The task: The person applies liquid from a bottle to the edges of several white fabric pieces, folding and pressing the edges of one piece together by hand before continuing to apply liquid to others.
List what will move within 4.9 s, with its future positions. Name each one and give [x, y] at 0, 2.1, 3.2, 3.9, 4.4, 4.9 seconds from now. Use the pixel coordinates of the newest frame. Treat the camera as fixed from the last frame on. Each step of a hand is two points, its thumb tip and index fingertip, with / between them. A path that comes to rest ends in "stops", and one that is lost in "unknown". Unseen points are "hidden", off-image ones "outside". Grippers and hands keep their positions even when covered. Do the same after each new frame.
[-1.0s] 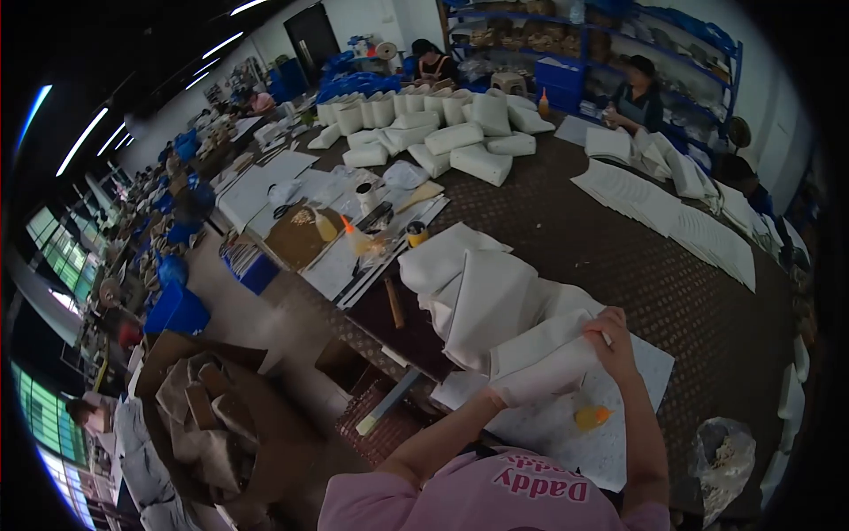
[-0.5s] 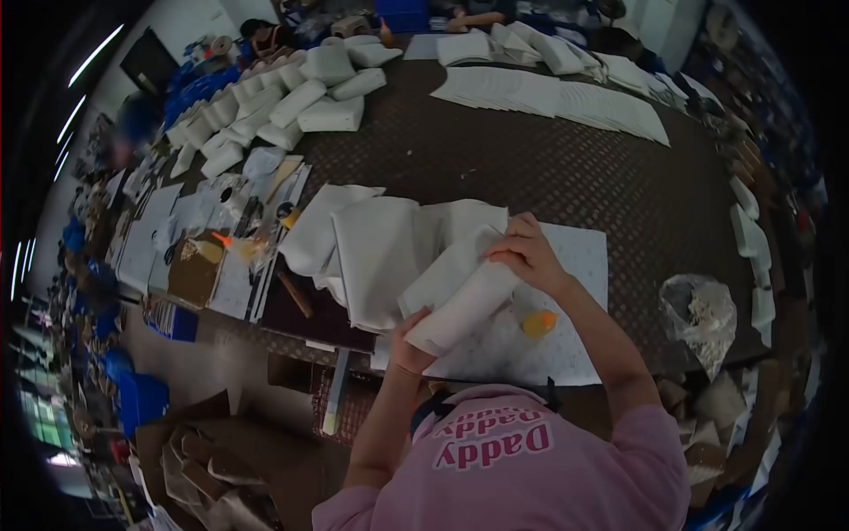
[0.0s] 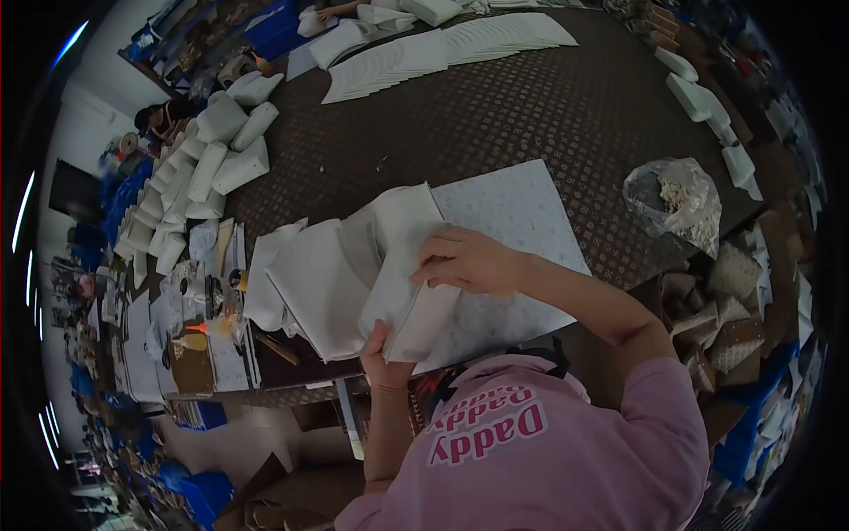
white fabric pouch: [414, 300] [386, 225] [395, 254] [397, 261] [411, 262] [410, 261]
glue bottle with orange nozzle: hidden [551, 170] [461, 130] [447, 146] [450, 147] [431, 146]
left hand: [375, 321]/[393, 300] [372, 269]/[358, 252] [395, 280]/[415, 272] [396, 285]/[418, 278] [414, 288]/[444, 288] [415, 288]/[445, 288]
right hand: [438, 286]/[426, 284] [591, 175]/[574, 170] [529, 130]/[530, 116] [534, 145]/[512, 126] [487, 149]/[532, 111] [472, 154]/[514, 110]

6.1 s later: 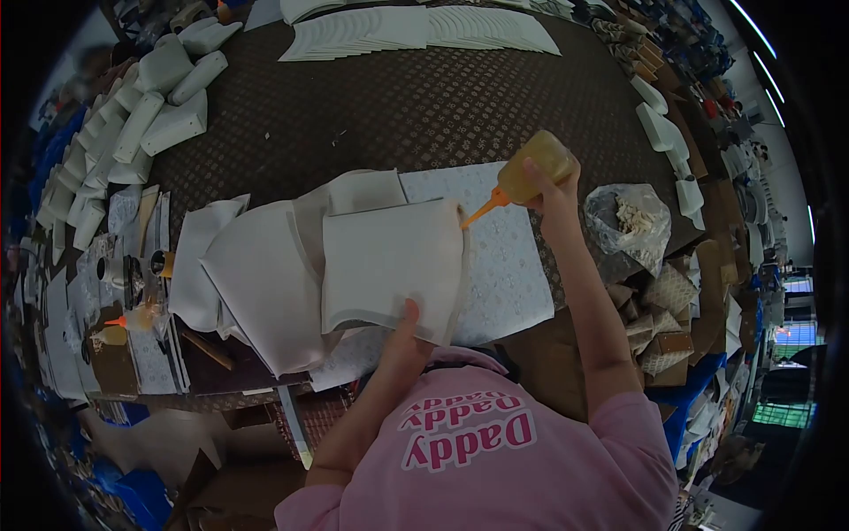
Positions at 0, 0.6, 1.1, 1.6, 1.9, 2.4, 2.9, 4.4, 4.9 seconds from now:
white fabric pouch: [393, 267] [392, 263] [393, 261] [397, 255] [400, 249] [404, 245] [400, 248] [395, 256] [392, 257]
glue bottle with orange nozzle: [533, 170] [541, 175] [540, 181] [549, 201] [552, 220] [532, 268] [557, 208] [547, 183] [549, 200]
left hand: [406, 299]/[425, 290] [401, 302]/[419, 290] [392, 296]/[419, 281] [396, 286]/[423, 274] [397, 279]/[423, 269] [405, 276]/[428, 264] [399, 277]/[421, 265] [386, 289]/[412, 277] [384, 284]/[415, 271]
right hand: [527, 162]/[557, 149] [543, 170]/[566, 164] [537, 179]/[577, 169] [549, 195]/[578, 183] [551, 218]/[575, 200] [532, 273]/[558, 231] [557, 208]/[584, 189] [544, 183]/[575, 167] [541, 206]/[585, 176]

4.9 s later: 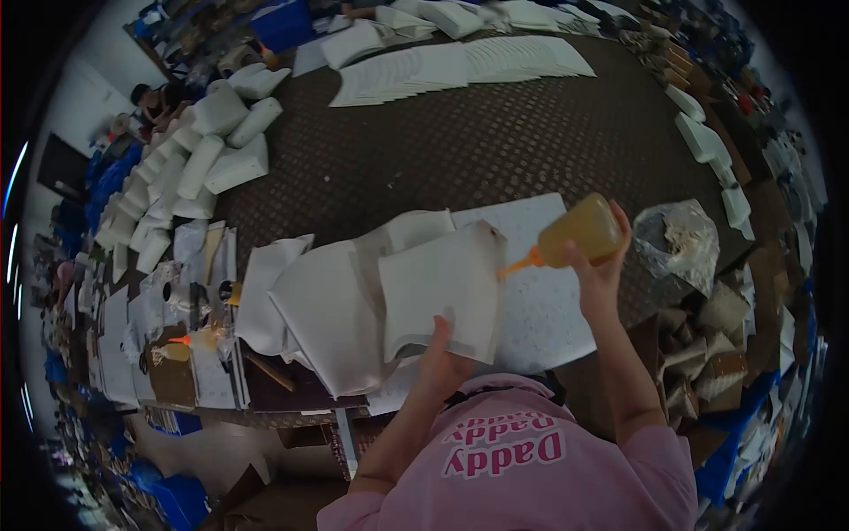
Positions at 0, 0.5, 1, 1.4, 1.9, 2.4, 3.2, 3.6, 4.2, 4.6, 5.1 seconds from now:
white fabric pouch: [442, 292] [416, 276] [438, 307] [437, 306] [450, 323] [448, 317] [438, 289] [438, 284] [437, 307] [433, 305] [433, 291]
glue bottle with orange nozzle: [577, 234] [616, 217] [626, 199] [603, 178] [570, 176] [559, 178] [545, 250] [537, 287] [534, 161] [527, 177] [533, 210]
left hand: [434, 316]/[463, 305] [426, 262]/[407, 249] [422, 236]/[421, 236] [427, 237]/[426, 235] [457, 258]/[455, 253] [459, 254]/[457, 250] [428, 217]/[427, 221] [418, 214]/[416, 217] [430, 239]/[430, 240] [429, 235]/[430, 237] [418, 219]/[420, 223]
right hand: [568, 241]/[611, 206] [634, 212]/[620, 197] [622, 164]/[603, 146] [624, 186]/[600, 161] [564, 181]/[602, 135] [548, 187]/[597, 130] [524, 274]/[575, 196] [520, 321]/[560, 238] [526, 163]/[563, 136] [513, 190]/[553, 138] [513, 231]/[570, 163]

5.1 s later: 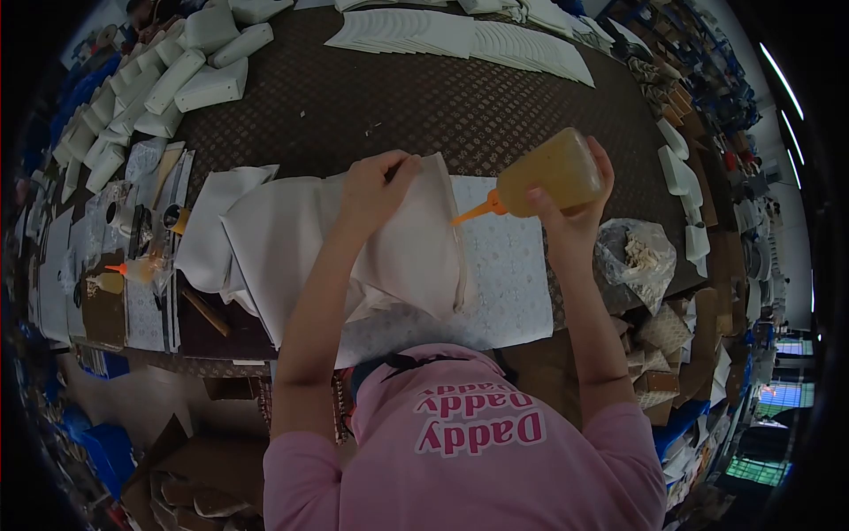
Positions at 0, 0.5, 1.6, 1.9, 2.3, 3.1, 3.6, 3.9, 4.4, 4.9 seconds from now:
white fabric pouch: [411, 240] [425, 226] [442, 158] [450, 219] [447, 239] [438, 244] stops
glue bottle with orange nozzle: [548, 177] [557, 238] [658, 249] [631, 207] [605, 187] [556, 181] [579, 203] [579, 224] [565, 275] [576, 242]
left hand: [414, 160]/[412, 167] [416, 152]/[408, 162] [367, 172]/[380, 160] [446, 244]/[456, 234] [445, 260]/[459, 260] [450, 263]/[467, 261] [452, 260]/[465, 257] [451, 255]/[464, 254] [451, 255]/[465, 252] [442, 261]/[458, 258]
right hand: [528, 190]/[591, 145] [536, 252]/[589, 206] [674, 255]/[665, 236] [637, 207]/[649, 201] [596, 183]/[635, 175] [532, 192]/[576, 161] [573, 195]/[601, 186] [578, 216]/[601, 211] [566, 273]/[585, 260] [578, 239]/[594, 229]

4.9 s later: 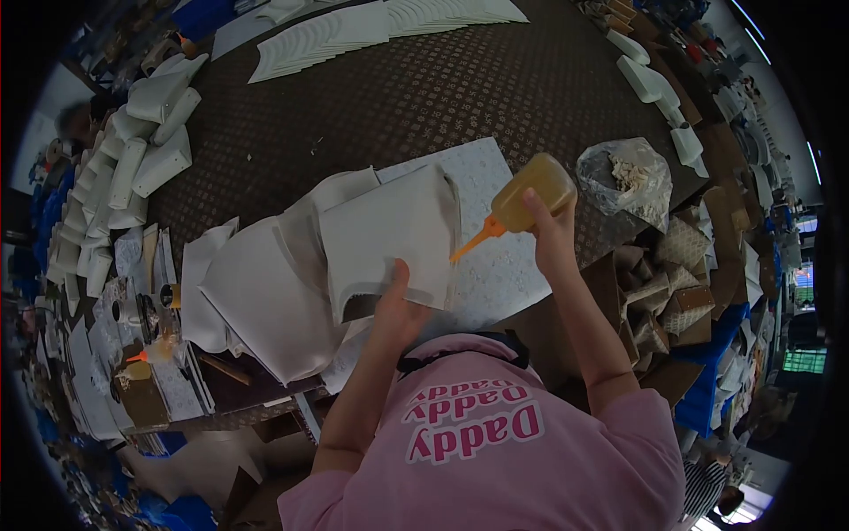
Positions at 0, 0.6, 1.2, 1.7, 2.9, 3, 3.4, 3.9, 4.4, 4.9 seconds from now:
white fabric pouch: [389, 239] [389, 248] [394, 222] [393, 213] [382, 283] [381, 286] [379, 270] [369, 248] [371, 265] [368, 276]
glue bottle with orange nozzle: [531, 194] [515, 128] [515, 223] [611, 138] [504, 108] [502, 112] [485, 167] [511, 220] [496, 145] [469, 101]
left hand: [395, 261]/[416, 251] [382, 273]/[407, 260] [392, 236]/[421, 223] [356, 198]/[353, 182] [386, 210]/[392, 198] [386, 210]/[392, 198] [373, 198]/[380, 185] [341, 180]/[344, 169] [351, 198]/[357, 193] [358, 210]/[364, 199]
right hand: [527, 192]/[551, 171] [501, 127]/[542, 101] [518, 222]/[535, 186] [636, 146]/[618, 121] [492, 107]/[537, 73] [487, 112]/[532, 75] [460, 181]/[515, 108] [490, 232]/[553, 172] [480, 151]/[523, 107] [454, 97]/[492, 68]

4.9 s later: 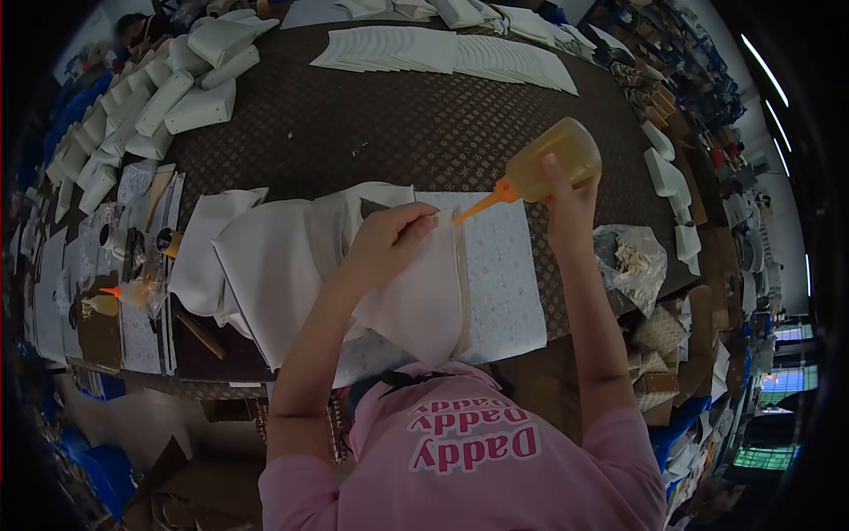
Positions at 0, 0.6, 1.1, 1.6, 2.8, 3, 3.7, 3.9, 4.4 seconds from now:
white fabric pouch: [414, 284] [418, 285] [414, 278] [414, 261] [379, 151] [292, 93] [172, 156] stops
glue bottle with orange nozzle: [550, 162] [537, 194] [529, 235] [519, 260] [584, 270] [579, 301] hidden hidden hidden
left hand: [426, 221]/[431, 212] [428, 217]/[430, 211] [417, 205]/[421, 199] [406, 196]/[406, 189] [314, 97]/[321, 93] [219, 72]/[226, 66] [190, 150]/[180, 142] [180, 145]/[179, 145] [204, 168]/[205, 162]
right hand: [547, 155]/[572, 141] [520, 208]/[562, 146] [510, 261]/[549, 180] [488, 289]/[540, 220] [575, 273]/[599, 259] [599, 288]/[587, 282] unknown

